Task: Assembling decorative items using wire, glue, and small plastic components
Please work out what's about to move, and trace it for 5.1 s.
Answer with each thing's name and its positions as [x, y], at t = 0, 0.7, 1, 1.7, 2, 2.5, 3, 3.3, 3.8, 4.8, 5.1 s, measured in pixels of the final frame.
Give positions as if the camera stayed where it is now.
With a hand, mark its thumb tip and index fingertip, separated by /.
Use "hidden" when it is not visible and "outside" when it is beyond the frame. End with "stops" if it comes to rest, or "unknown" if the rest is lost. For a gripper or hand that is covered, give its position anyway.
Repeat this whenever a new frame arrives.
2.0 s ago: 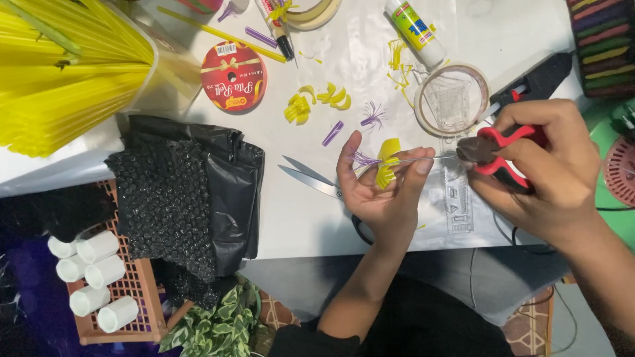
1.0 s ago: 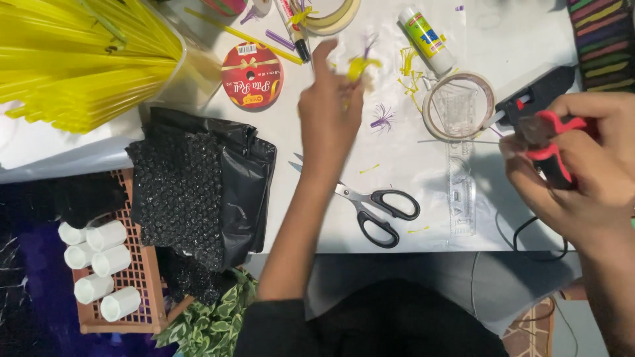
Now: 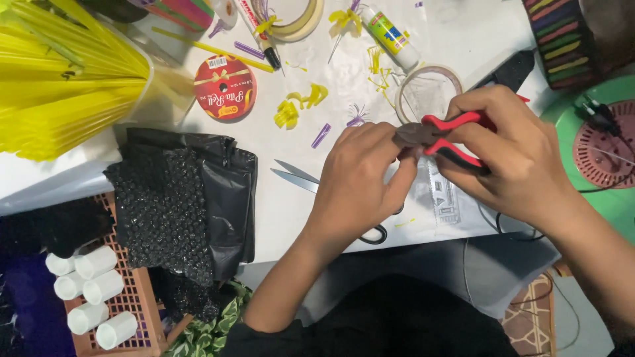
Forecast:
red and black cutting pliers: [434, 136] [462, 199] [434, 190] [425, 183] [424, 183] [424, 182] [430, 184] [432, 187] [429, 183] [431, 189] [432, 179]
long thin silver wire: [422, 151] [459, 126] [448, 136] [450, 139] [448, 139] [448, 139] [452, 140] [454, 142] [452, 137] [460, 141] [464, 135]
left hand: [410, 152]/[413, 148] [403, 150]/[406, 154] [405, 162]/[404, 168] [405, 166]/[400, 171] [401, 167]/[396, 173] [403, 165]/[395, 172] [402, 162]/[391, 176] [405, 165]/[403, 170] [404, 163]/[400, 168] [408, 168]/[407, 174] [413, 190]/[377, 135]
right hand: [442, 136]/[446, 132] [460, 223]/[433, 223] [435, 209]/[410, 215] [429, 204]/[408, 210] [427, 202]/[415, 219] [425, 202]/[413, 216] [410, 218]/[417, 210] [411, 209]/[419, 221] [410, 202]/[420, 222] [407, 223]/[419, 224] [413, 193]/[428, 213]

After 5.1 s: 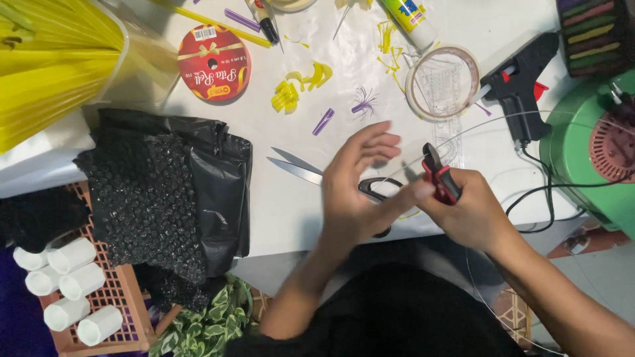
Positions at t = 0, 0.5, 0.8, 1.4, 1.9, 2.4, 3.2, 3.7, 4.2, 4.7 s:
red and black cutting pliers: [437, 172] [412, 172] [412, 168] [410, 166] [408, 162] [501, 118] [511, 199] [472, 237] [443, 242] [458, 208]
long thin silver wire: [476, 126] [441, 123] [442, 119] [441, 118] [510, 174] [465, 195] [463, 204] [424, 203] [402, 206] [402, 186]
left hand: [430, 190]/[387, 126] [454, 186]/[413, 169] [450, 179]/[416, 170] [444, 173]/[414, 167] [457, 176]/[406, 155] [453, 205]/[443, 170] [434, 213]/[436, 207] [368, 223]/[381, 213] [350, 221]/[377, 207] [355, 215]/[359, 201]
right hand: [416, 186]/[432, 207] [403, 189]/[422, 210] [407, 187]/[418, 204] [410, 186]/[417, 204] [404, 182]/[410, 196] [473, 139]/[469, 142] [524, 203]/[499, 187] [440, 243]/[459, 191] [431, 193]/[422, 195] [426, 212]/[440, 165]

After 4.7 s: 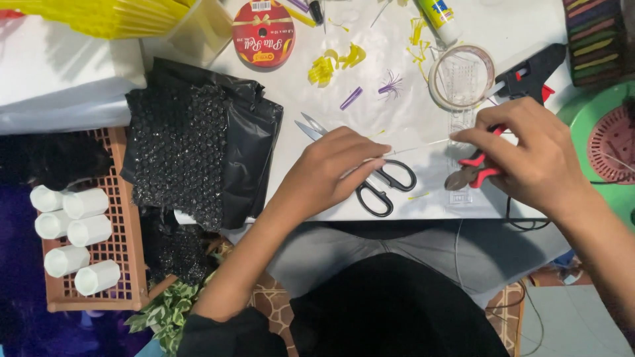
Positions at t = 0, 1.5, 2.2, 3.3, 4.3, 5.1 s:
red and black cutting pliers: [475, 172] [488, 129] [505, 114] [511, 127] [511, 138] [501, 133]
yellow and purple plastic flower on a wire stem: [391, 2] outside [397, 5] [396, 120] [403, 116] [397, 113]
long thin silver wire: [427, 145] [446, 114] [455, 107] [461, 104] [458, 112] [452, 107]
left hand: [382, 165]/[388, 150] [362, 12]/[370, 14] [403, 34]/[377, 19] [428, 118]/[394, 107] [430, 115]/[400, 99] [426, 113]/[394, 103]
right hand: [444, 176]/[463, 131] [462, 129]/[478, 98] [499, 94]/[490, 81] [500, 88]/[492, 91] [492, 95]/[489, 98] [490, 90]/[480, 92]

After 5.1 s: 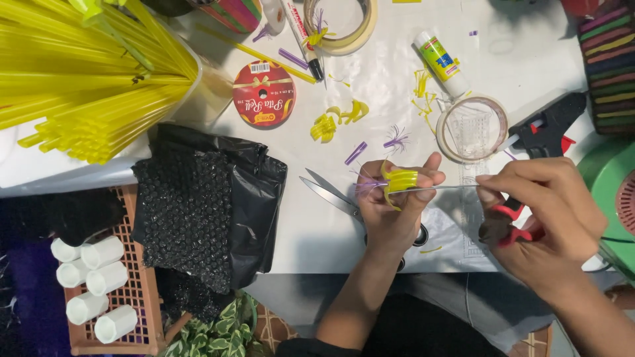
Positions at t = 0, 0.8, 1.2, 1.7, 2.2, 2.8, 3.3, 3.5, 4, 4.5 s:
red and black cutting pliers: [510, 226] [500, 217] [498, 217] [506, 223] [505, 226] [507, 226] [499, 212] [475, 210] [465, 206] [555, 261]
yellow and purple plastic flower on a wire stem: [399, 182] [403, 183] [406, 181] [405, 181] [409, 187] [413, 186] [323, 138] stops
long thin silver wire: [456, 186] [457, 188] [459, 188] [465, 192] [463, 193] [465, 190] [452, 182] [436, 184] [455, 173] [488, 164]
left hand: [429, 186]/[396, 172] [437, 184]/[395, 162] [439, 185]/[394, 163] [440, 183]/[390, 163] [447, 187]/[397, 167] [447, 189]/[400, 166] [336, 154]/[290, 133] [332, 159]/[301, 138] [444, 179]/[443, 184] [430, 172]/[429, 182]
right hand: [496, 177]/[485, 178] [481, 180]/[487, 176] [480, 182]/[491, 183] [488, 184]/[497, 185] [478, 201]/[492, 185] [487, 194]/[492, 184] [477, 197]/[492, 176] [484, 182]/[469, 177] [471, 187]/[465, 172] [523, 237]/[519, 209]

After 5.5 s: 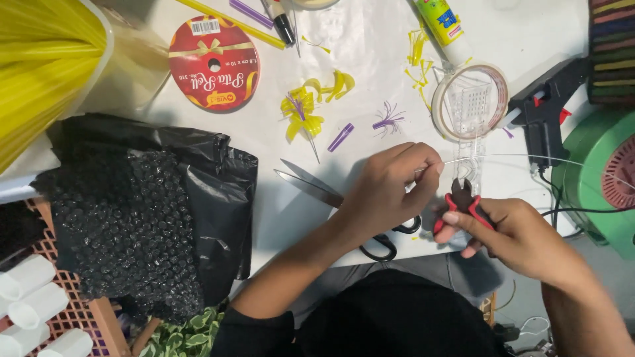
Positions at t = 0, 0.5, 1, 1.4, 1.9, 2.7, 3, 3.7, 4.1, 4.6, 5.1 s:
red and black cutting pliers: [462, 209] [462, 208] [478, 220] [474, 201] [460, 198] [458, 191] [459, 191] [458, 189] [461, 190] [467, 195] [456, 194]
left hand: [430, 167]/[431, 179] [429, 166]/[429, 175] [431, 166]/[431, 175] [428, 167]/[430, 177] [430, 171]/[432, 178] [432, 174]/[432, 180] [433, 174]/[432, 181] [433, 173]/[433, 180] [437, 175]/[434, 182] [445, 184]/[443, 186] [435, 184]/[427, 197]
right hand: [450, 219]/[436, 227] [438, 257]/[440, 227] [476, 223]/[450, 207] [450, 217]/[473, 237] [442, 212]/[471, 240] [446, 206]/[477, 218] [447, 204]/[478, 220] [450, 203]/[480, 213] [448, 206]/[481, 226] [443, 219]/[462, 225] [427, 221]/[453, 230]

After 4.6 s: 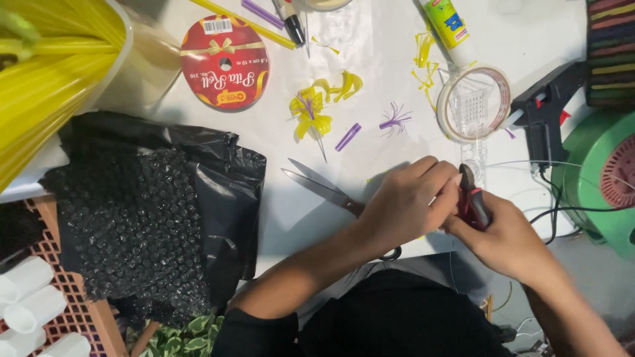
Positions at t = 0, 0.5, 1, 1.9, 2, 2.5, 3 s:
red and black cutting pliers: [470, 195] [459, 195] [456, 191] [451, 183] [449, 182] [496, 191] [428, 173]
long thin silver wire: [509, 163] [505, 159] [505, 156] [482, 292] [482, 292] [482, 292] hidden
left hand: [452, 184]/[449, 186] [441, 184]/[433, 197] [449, 181]/[429, 198] [442, 174]/[436, 180] [433, 170]/[426, 178] [420, 154]/[432, 160] [416, 127]/[422, 127]
right hand: [448, 220]/[466, 225] [431, 222]/[456, 230] [427, 216]/[459, 224] [429, 212]/[460, 215] [423, 212]/[453, 214] [472, 201]/[457, 191] [419, 180]/[447, 154]

